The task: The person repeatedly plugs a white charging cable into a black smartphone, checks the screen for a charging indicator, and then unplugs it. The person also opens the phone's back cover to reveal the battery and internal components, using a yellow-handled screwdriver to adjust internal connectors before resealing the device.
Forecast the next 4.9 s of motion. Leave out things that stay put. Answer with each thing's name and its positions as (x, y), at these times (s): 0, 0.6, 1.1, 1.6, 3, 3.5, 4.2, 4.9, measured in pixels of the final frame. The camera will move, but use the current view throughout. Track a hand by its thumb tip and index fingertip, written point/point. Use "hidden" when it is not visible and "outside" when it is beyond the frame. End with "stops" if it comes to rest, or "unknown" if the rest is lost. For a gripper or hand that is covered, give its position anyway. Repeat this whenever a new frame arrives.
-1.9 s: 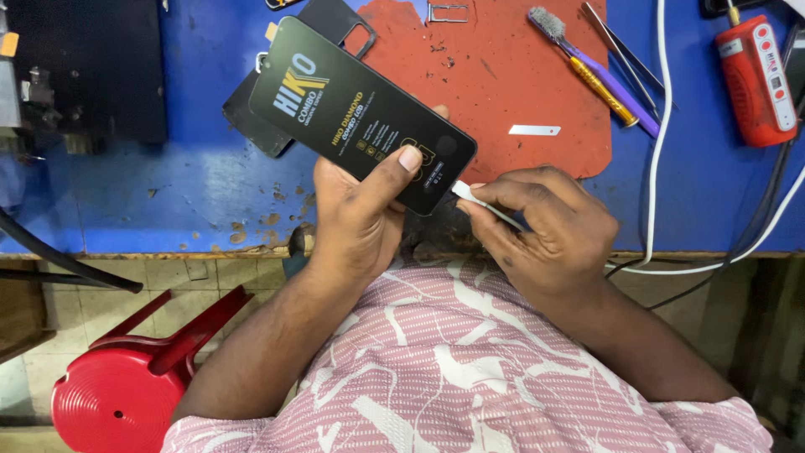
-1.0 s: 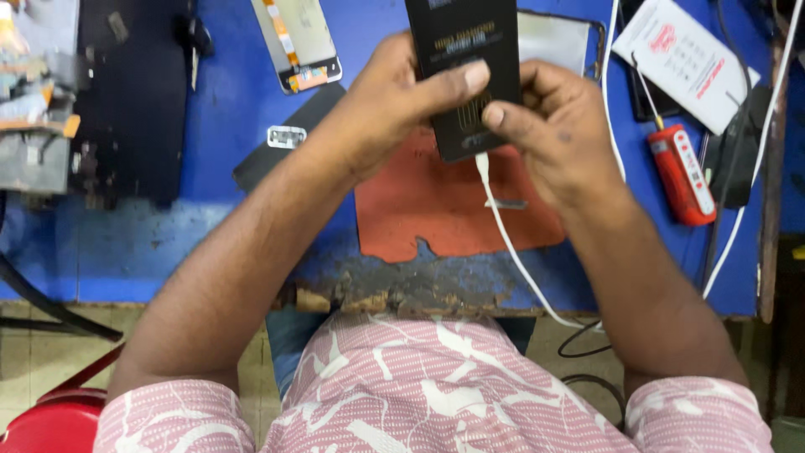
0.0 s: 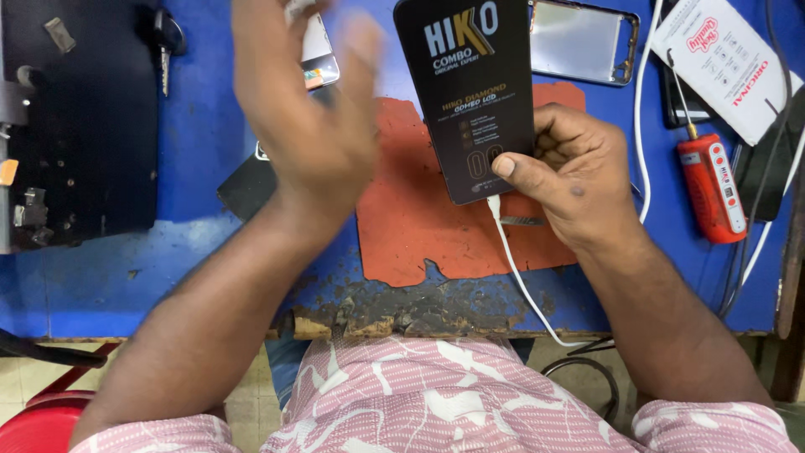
black smartphone with printed screen film: (472, 94) (476, 98) (517, 87) (506, 93) (508, 83) (510, 85) (508, 81) (500, 81)
white charging cable: (518, 279) (521, 280) (531, 275) (533, 273) (535, 274) (533, 272) stops
right hand: (504, 164)/(505, 142) (507, 163)/(508, 136) (528, 143)/(534, 120) (523, 138)/(531, 115) (530, 137)/(534, 110) (541, 141)/(534, 113) (533, 142)/(534, 111) (526, 144)/(527, 102)

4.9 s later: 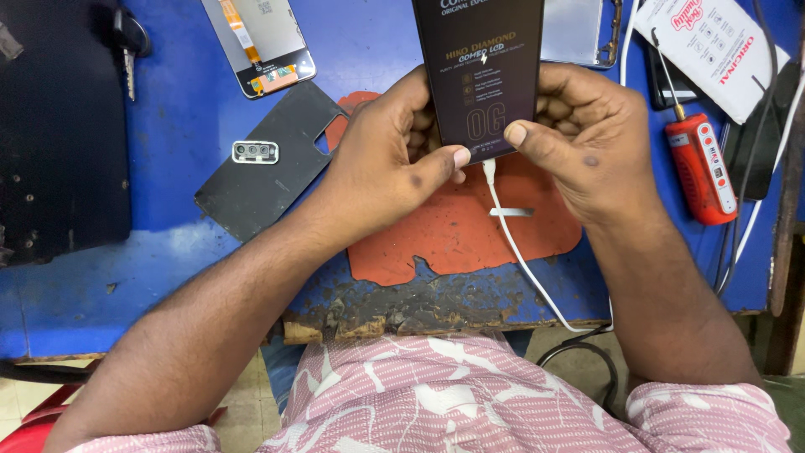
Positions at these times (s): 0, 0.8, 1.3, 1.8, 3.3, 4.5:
left hand: (463, 154)/(474, 90) (452, 113)/(459, 85) (454, 120)/(459, 88) (453, 120)/(460, 87) (453, 121)/(461, 89) (454, 127)/(458, 90)

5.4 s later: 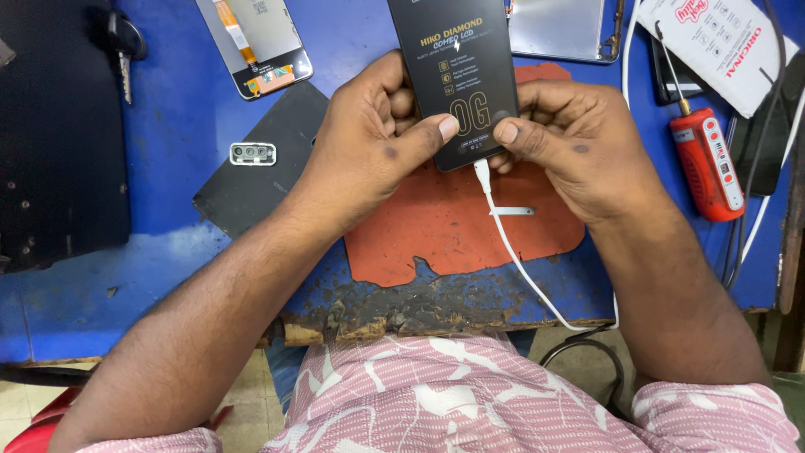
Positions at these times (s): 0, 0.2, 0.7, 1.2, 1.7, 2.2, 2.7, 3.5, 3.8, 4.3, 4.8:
black smartphone with printed screen film: (455, 63) (457, 63) (467, 67) (468, 68) (468, 69) (465, 70) (439, 103) (451, 133) stops
white charging cable: (516, 259) (515, 259) (515, 260) (515, 259) (513, 260) (514, 260) (526, 288) (538, 287) (543, 288) (541, 289) (536, 289)
left hand: (447, 124)/(449, 74) (448, 125)/(449, 76) (451, 131)/(451, 88) (452, 132)/(450, 91) (454, 133)/(452, 93) (443, 130)/(451, 67) (448, 135)/(442, 88) (457, 162)/(451, 126) stops
right hand: (502, 128)/(487, 114) (502, 128)/(488, 113) (500, 136)/(495, 118) (497, 138)/(495, 122) (495, 139)/(497, 128) (493, 142)/(496, 127) (535, 141)/(526, 126) (511, 153)/(520, 151) (509, 154)/(519, 151) stops

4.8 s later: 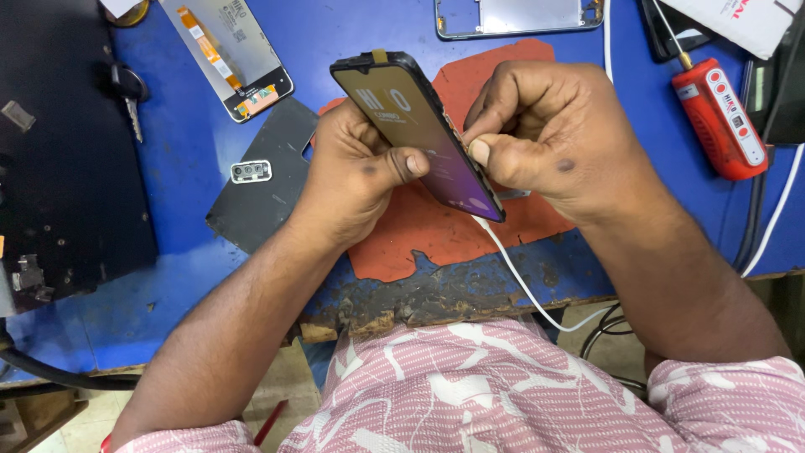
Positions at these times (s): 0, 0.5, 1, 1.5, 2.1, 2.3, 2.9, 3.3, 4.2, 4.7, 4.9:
white charging cable: (522, 283) (512, 284) (507, 285) (505, 286) (500, 286) (498, 288) (498, 287) (500, 287) (499, 288) (503, 289) (509, 289)

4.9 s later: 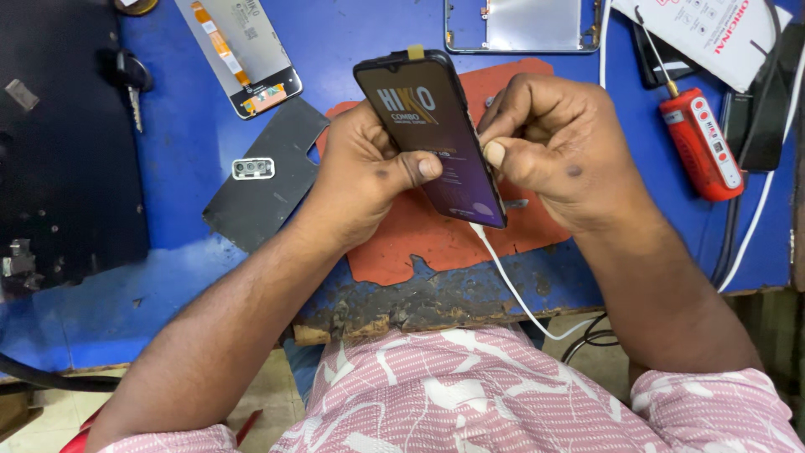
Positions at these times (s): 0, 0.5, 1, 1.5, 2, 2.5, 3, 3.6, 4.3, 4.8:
black smartphone with printed screen film: (431, 136) (407, 105) (401, 101) (400, 102) (402, 105) (402, 109) (399, 110) (403, 109) (408, 103) (408, 102)
white charging cable: (513, 289) (498, 274) (490, 270) (487, 272) (486, 271) (486, 271) (490, 276) (491, 275) (489, 265) (488, 264)
left hand: (441, 165)/(434, 120) (421, 120)/(408, 85) (364, 72)/(396, 89) (348, 68)/(370, 55) (365, 75)/(375, 64) (364, 78)/(374, 73) (352, 62)/(370, 67) (350, 66)/(371, 66) (377, 92)/(377, 67) (375, 94)/(378, 66)
right hand: (495, 151)/(502, 149) (471, 144)/(457, 115) (451, 166)/(445, 133) (450, 167)/(444, 137) (449, 170)/(443, 138) (451, 174)/(442, 139) (468, 151)/(437, 117) (460, 173)/(442, 117) (452, 167)/(451, 128) (450, 168)/(452, 129)

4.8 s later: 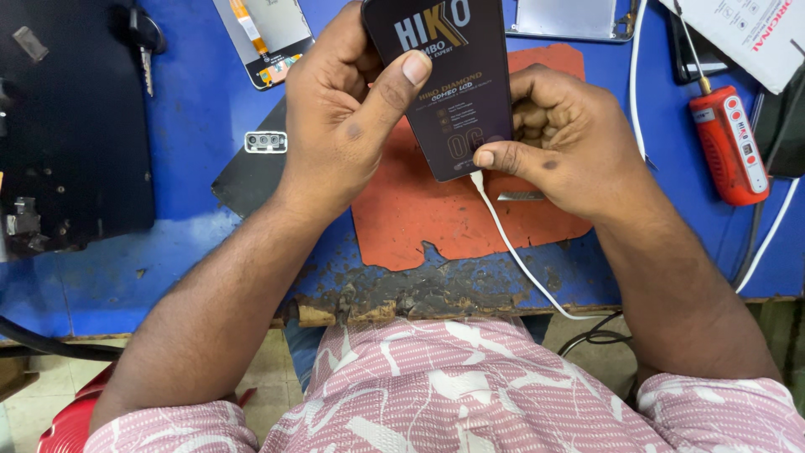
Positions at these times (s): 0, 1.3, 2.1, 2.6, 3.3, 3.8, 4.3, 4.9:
black smartphone with printed screen film: (444, 79) (446, 83) (489, 59) (470, 51) (464, 51) (466, 54) stops
white charging cable: (514, 254) (513, 263) (521, 253) (529, 245) stops
left hand: (414, 66)/(419, 37) (423, 64)/(421, 47) (468, 151)/(485, 75) (460, 133)/(466, 59) (458, 126)/(464, 60) (458, 129)/(466, 60) stops
right hand: (479, 153)/(484, 112) (487, 139)/(483, 112) (508, 106)/(514, 79) (528, 102)/(511, 74) (523, 109)/(506, 60) (530, 114)/(506, 65) (525, 116)/(511, 77) (515, 121)/(504, 79)

